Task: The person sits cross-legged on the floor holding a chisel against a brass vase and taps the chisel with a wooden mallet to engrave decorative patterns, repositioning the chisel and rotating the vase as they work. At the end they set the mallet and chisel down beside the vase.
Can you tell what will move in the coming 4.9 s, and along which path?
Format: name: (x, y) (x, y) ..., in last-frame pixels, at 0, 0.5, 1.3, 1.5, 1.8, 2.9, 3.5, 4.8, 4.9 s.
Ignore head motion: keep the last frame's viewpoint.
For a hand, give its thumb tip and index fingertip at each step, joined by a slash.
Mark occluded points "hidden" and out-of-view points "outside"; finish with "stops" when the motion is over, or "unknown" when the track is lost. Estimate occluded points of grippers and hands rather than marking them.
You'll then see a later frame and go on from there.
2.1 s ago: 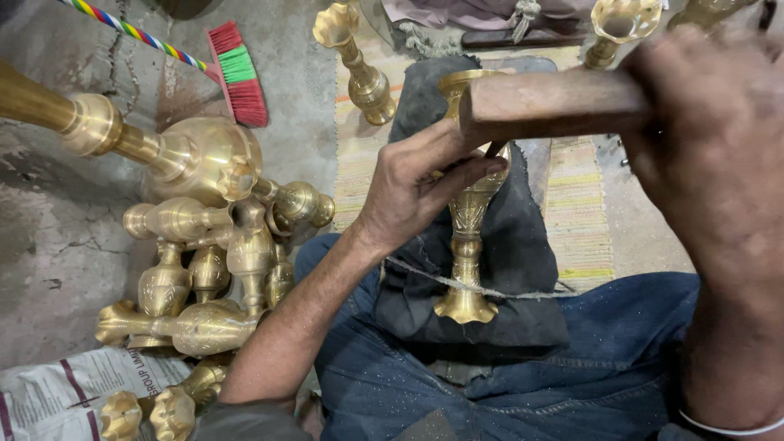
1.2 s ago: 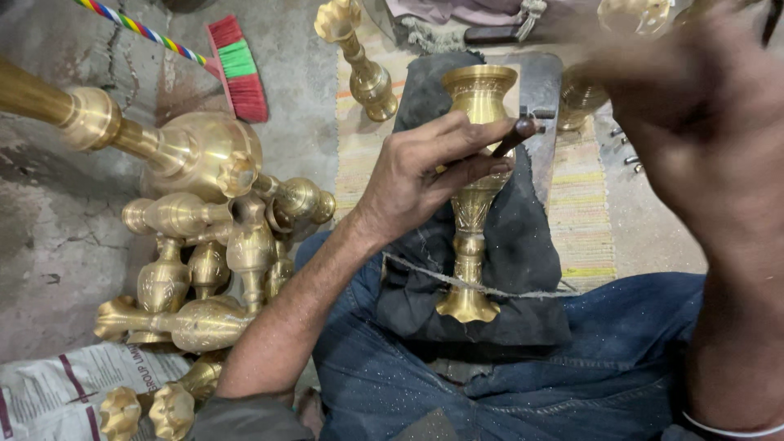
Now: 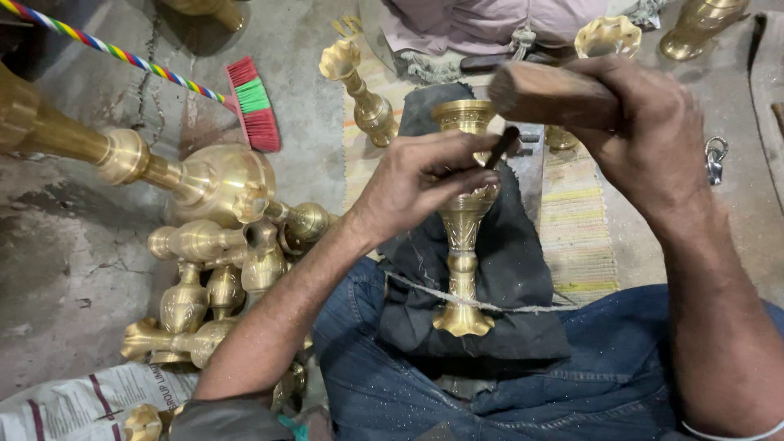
wooden mallet: (576, 98) (590, 107) (618, 83) (593, 102) (635, 71) (606, 90) (629, 84) (579, 115) (636, 66)
right hand: (556, 116)/(575, 78) (572, 106)/(590, 89) (579, 93)/(601, 86) (586, 89)/(609, 77) (594, 70)/(620, 65) (583, 88)/(611, 68) (578, 94)/(600, 95) (582, 101)/(593, 87) (581, 86)/(605, 59)

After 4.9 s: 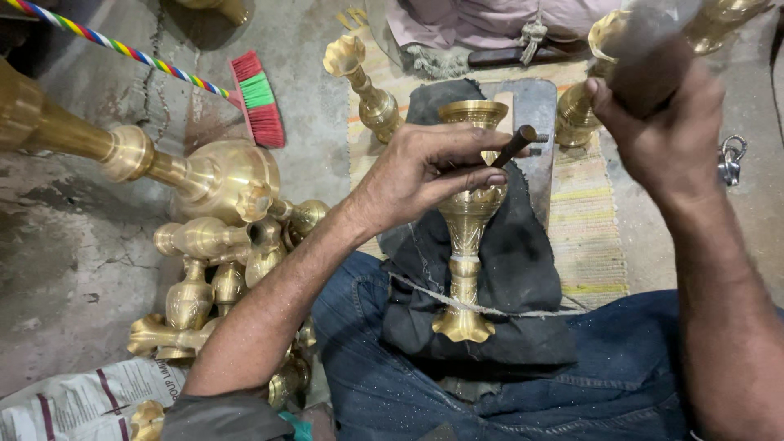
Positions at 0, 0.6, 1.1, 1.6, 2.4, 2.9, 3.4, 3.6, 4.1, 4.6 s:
wooden mallet: (652, 61) (631, 76) (590, 110) (607, 105) (611, 85) (661, 63) (659, 55) (632, 65) (586, 105) (584, 101)
dark metal chisel: (511, 148) (510, 141) (505, 145) (510, 137) (511, 137) (505, 133) (502, 138) (499, 131) (497, 136) (474, 132)
left hand: (493, 181)/(511, 138) (492, 173)/(512, 132) (488, 179)/(501, 140) (493, 173)/(508, 132) (493, 170)/(508, 129) (495, 166)/(511, 118) (487, 170)/(499, 134) (484, 162)/(497, 122) (484, 162)/(497, 124) (467, 153)/(475, 117)
right hand: (593, 82)/(619, 54) (600, 94)/(617, 83) (576, 120)/(596, 84) (570, 118)/(585, 97) (601, 95)/(619, 65) (596, 90)/(624, 77) (592, 103)/(606, 95) (598, 95)/(619, 74) (600, 122)/(612, 94) (592, 114)/(611, 82)

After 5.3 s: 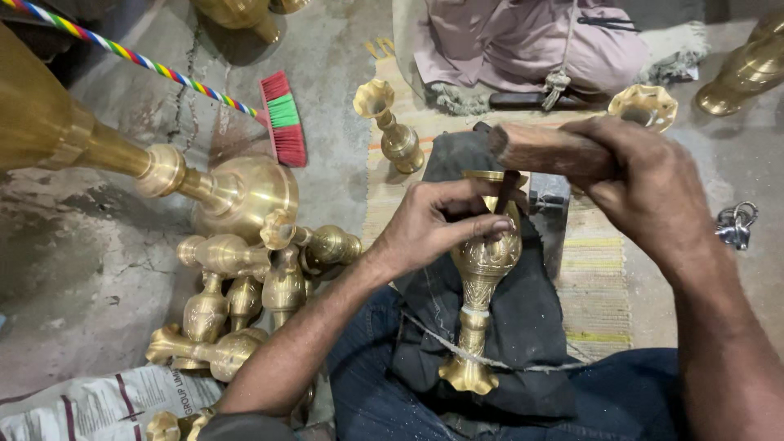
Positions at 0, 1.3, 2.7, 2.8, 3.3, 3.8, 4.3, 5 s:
wooden mallet: (570, 154) (636, 139) (560, 164) (556, 153) (538, 164) (562, 130) (596, 125) (548, 143)
dark metal chisel: (505, 196) (511, 200) (497, 205) (471, 179) (481, 176) (502, 176) (508, 180) (439, 191)
left hand: (500, 223)/(509, 192) (502, 229)/(521, 190) (492, 221)/(507, 187) (471, 196)/(481, 166) (485, 203)/(485, 162) (500, 208)/(503, 173) (505, 209)/(507, 171) (456, 209)/(445, 172)
right hand: (566, 177)/(570, 133) (585, 158)/(608, 144) (584, 183)/(593, 156) (540, 187)/(557, 140) (512, 190)/(515, 181) (554, 167)/(570, 134) (601, 140)/(617, 116) (532, 192)/(538, 151)

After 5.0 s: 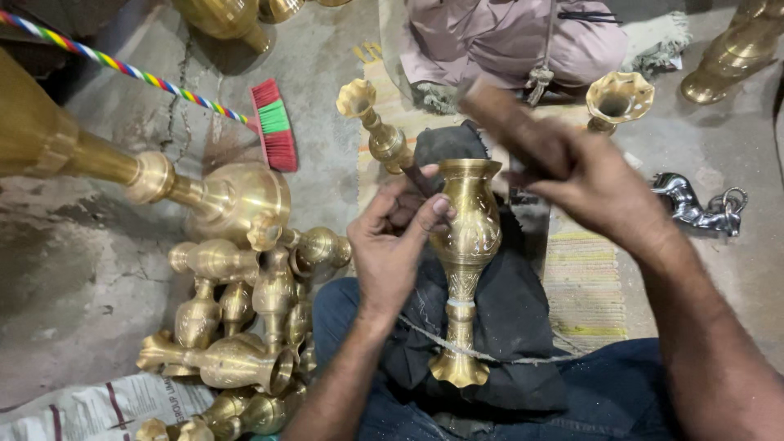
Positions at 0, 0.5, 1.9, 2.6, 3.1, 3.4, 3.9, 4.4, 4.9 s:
wooden mallet: (533, 137) (519, 132) (534, 113) (533, 119) (515, 105) (539, 115) (552, 133) (546, 128) (563, 100)
dark metal chisel: (424, 187) (456, 184) (463, 193) (470, 192) (463, 193) (468, 190) stops
left hand: (441, 204)/(429, 168) (473, 197)/(456, 176) (482, 203)/(463, 179) (487, 204)/(466, 184) (479, 206)/(457, 173) (488, 205)/(462, 173) (487, 205)/(463, 174) (484, 207)/(462, 176) (487, 211)/(469, 176)
right hand: (520, 187)/(524, 146) (543, 165)/(543, 123) (586, 104)/(584, 76) (575, 104)/(566, 73) (573, 110)/(565, 81) (603, 101)/(586, 56) (607, 115)/(610, 101) (595, 123)/(602, 100) (579, 133)/(588, 89)

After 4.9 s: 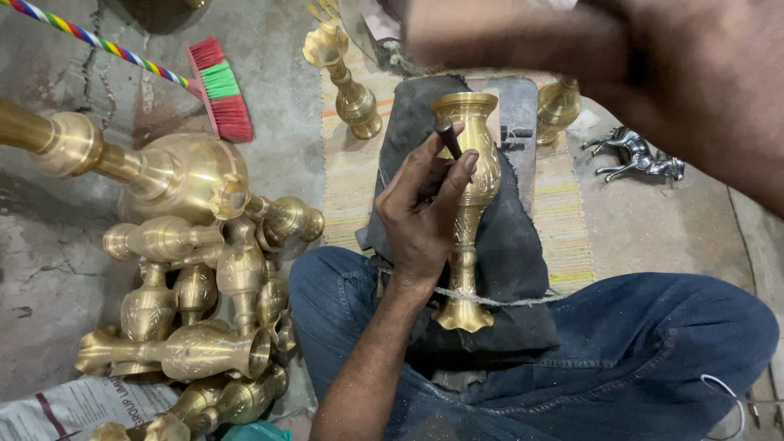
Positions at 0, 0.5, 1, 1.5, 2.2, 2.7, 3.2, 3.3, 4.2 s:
wooden mallet: (551, 37) (536, 53) (540, 89) (558, 58) (557, 96) (560, 97) (564, 105) (579, 54) (630, 53)
dark metal chisel: (453, 147) (455, 148) (462, 156) (463, 150) (469, 155) stops
left hand: (471, 163)/(452, 128) (471, 164)/(450, 130) (477, 168)/(462, 148) (478, 172)/(462, 139) (483, 175)/(469, 144) (481, 175)/(466, 141) (482, 177)/(472, 151) (479, 176)/(465, 139) (478, 184)/(467, 144)
right hand: (566, 71)/(576, 25) (581, 81)/(588, 46) (601, 82)/(597, 47) (590, 89)/(597, 51) (605, 102)/(606, 56) (609, 113)/(604, 76) (607, 101)/(597, 57) (587, 106)/(584, 42) (601, 113)/(609, 42)

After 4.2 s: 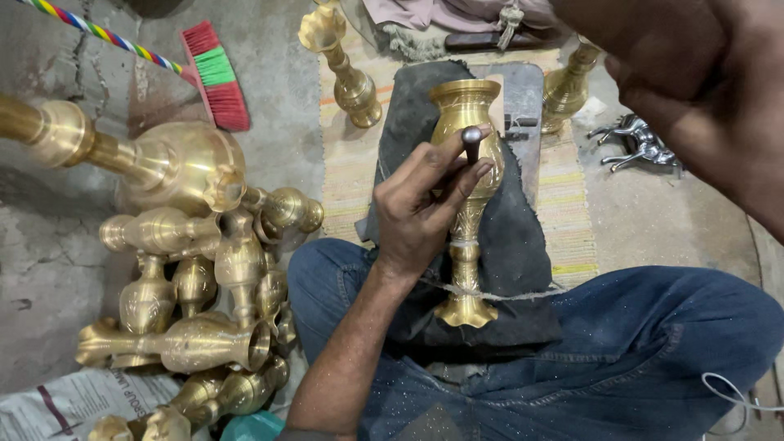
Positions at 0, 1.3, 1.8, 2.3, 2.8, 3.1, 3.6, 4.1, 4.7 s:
wooden mallet: (643, 37) (601, 75) (601, 87) (668, 44) (599, 76) (550, 36) (536, 93) (523, 108) (524, 106)
dark metal chisel: (472, 147) (470, 152) (471, 153) (471, 156) (467, 161) (447, 156) (460, 159) (460, 159) (463, 166)
left hand: (481, 175)/(469, 134) (483, 174)/(472, 129) (481, 176)/(469, 137) (482, 180)/(473, 136) (477, 183)/(468, 143) (464, 175)/(449, 134) (468, 182)/(460, 154) stops
right hand: (611, 101)/(621, 25) (621, 111)/(623, 52) (614, 92)/(622, 54) (619, 76)/(640, 89) (592, 101)/(613, 66) (551, 62)/(578, 13) (539, 98)/(554, 53) (534, 125)/(551, 75) (537, 93)/(559, 71)

